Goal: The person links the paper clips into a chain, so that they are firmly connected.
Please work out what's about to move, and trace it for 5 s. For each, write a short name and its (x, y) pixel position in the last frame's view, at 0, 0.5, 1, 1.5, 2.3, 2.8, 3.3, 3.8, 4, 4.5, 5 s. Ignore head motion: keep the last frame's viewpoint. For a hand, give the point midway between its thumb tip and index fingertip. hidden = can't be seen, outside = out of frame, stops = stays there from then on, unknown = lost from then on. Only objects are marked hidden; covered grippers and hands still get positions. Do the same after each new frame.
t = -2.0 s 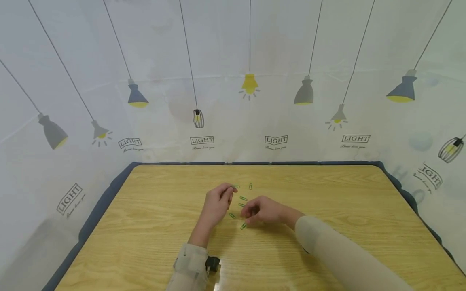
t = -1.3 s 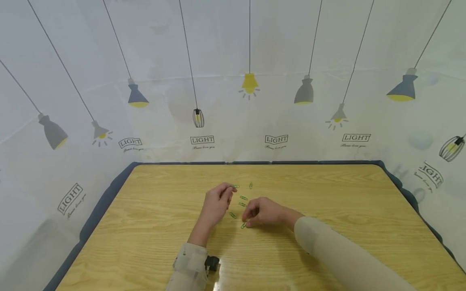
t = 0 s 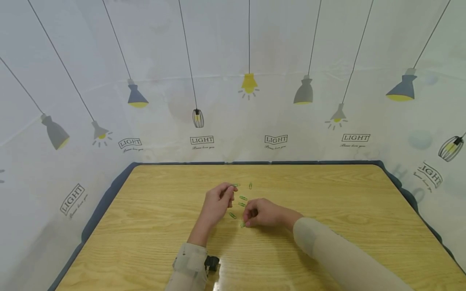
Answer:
green paper clip chain: (236, 186) (237, 185) (240, 185) (241, 187) (242, 188) (242, 188) (235, 201) (226, 203) (224, 206) (220, 206) (219, 206)
green paper clip: (242, 225) (249, 200) (251, 181) (248, 177) (246, 184) (248, 181) (243, 184) (236, 187) (233, 188) (230, 186) (229, 186)
left hand: (236, 187) (238, 186) (240, 186) (243, 188) (244, 188) (244, 187) (241, 184) (234, 188) (232, 188) (228, 187) (226, 186)
right hand: (245, 219) (250, 197) (251, 180) (248, 174) (246, 179) (250, 177) (246, 180) (241, 187) (237, 192) (231, 208) (233, 210)

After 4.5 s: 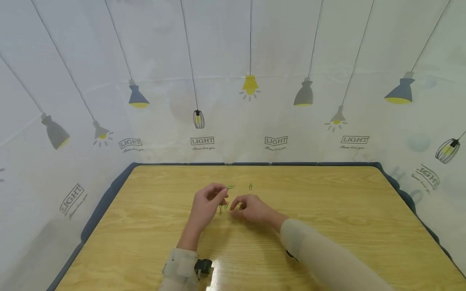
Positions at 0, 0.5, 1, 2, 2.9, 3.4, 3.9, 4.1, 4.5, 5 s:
green paper clip: (233, 216) (232, 216) (232, 217) (232, 218) (241, 203) (238, 181) (226, 183) stops
right hand: (232, 208) (234, 210) (234, 210) (235, 213) (241, 199) (235, 179) (227, 178) (226, 179) (225, 180) (229, 178)

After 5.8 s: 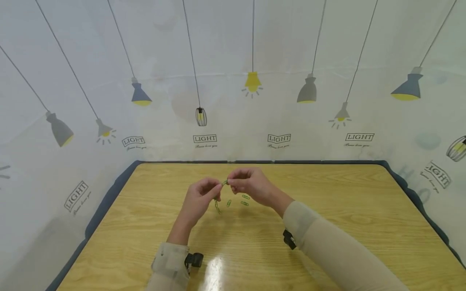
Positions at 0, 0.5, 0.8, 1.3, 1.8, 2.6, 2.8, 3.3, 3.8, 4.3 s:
green paper clip: (229, 203) (229, 203) (229, 203) (229, 203) (228, 203) (230, 205) (230, 204) (249, 183) (245, 177) (240, 173)
right hand: (229, 179) (230, 180) (232, 182) (230, 192) (228, 199) (231, 200) (232, 199) (245, 180) (244, 175) (239, 172)

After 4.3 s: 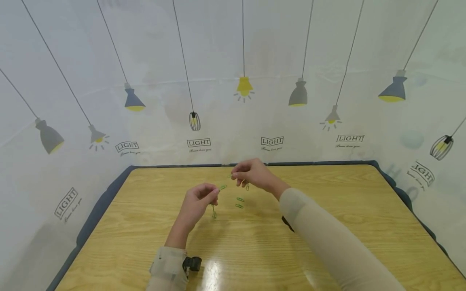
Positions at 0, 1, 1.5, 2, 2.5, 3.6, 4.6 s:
green paper clip: (232, 175) (225, 188) (225, 191) (224, 191) (223, 189) (224, 193) (225, 188)
right hand: (232, 174) (225, 185) (226, 187) (226, 187) (224, 185) (226, 188) (227, 184)

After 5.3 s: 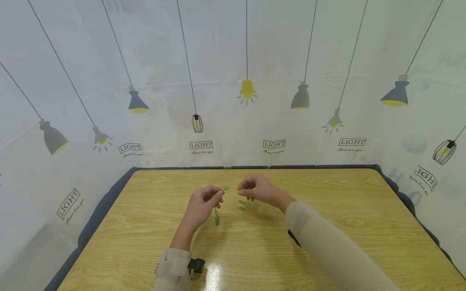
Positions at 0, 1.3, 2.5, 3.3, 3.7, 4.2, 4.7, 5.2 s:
green paper clip: (241, 209) (241, 207) (242, 180) (233, 190) stops
left hand: (225, 190) (226, 193) (231, 192) (230, 193) (229, 193) (231, 195) (235, 193) (233, 191)
right hand: (239, 189) (242, 206) (244, 179) (235, 187) (238, 187) (241, 188) (239, 190) (238, 186)

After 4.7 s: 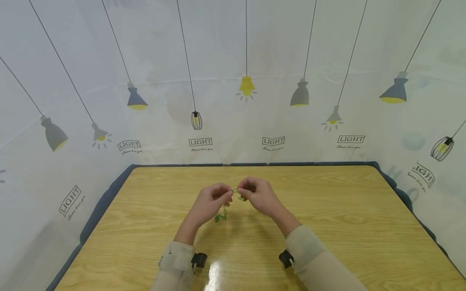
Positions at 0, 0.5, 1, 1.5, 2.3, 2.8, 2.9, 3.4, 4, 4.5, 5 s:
green paper clip: (242, 199) (242, 199) (242, 199) (240, 198) (240, 199) (241, 202) (241, 202) (243, 200) (248, 179) (244, 182) (244, 181)
right hand: (238, 187) (238, 183) (243, 182) (242, 195) (242, 197) (243, 198) (243, 198) (244, 197) (247, 178) stops

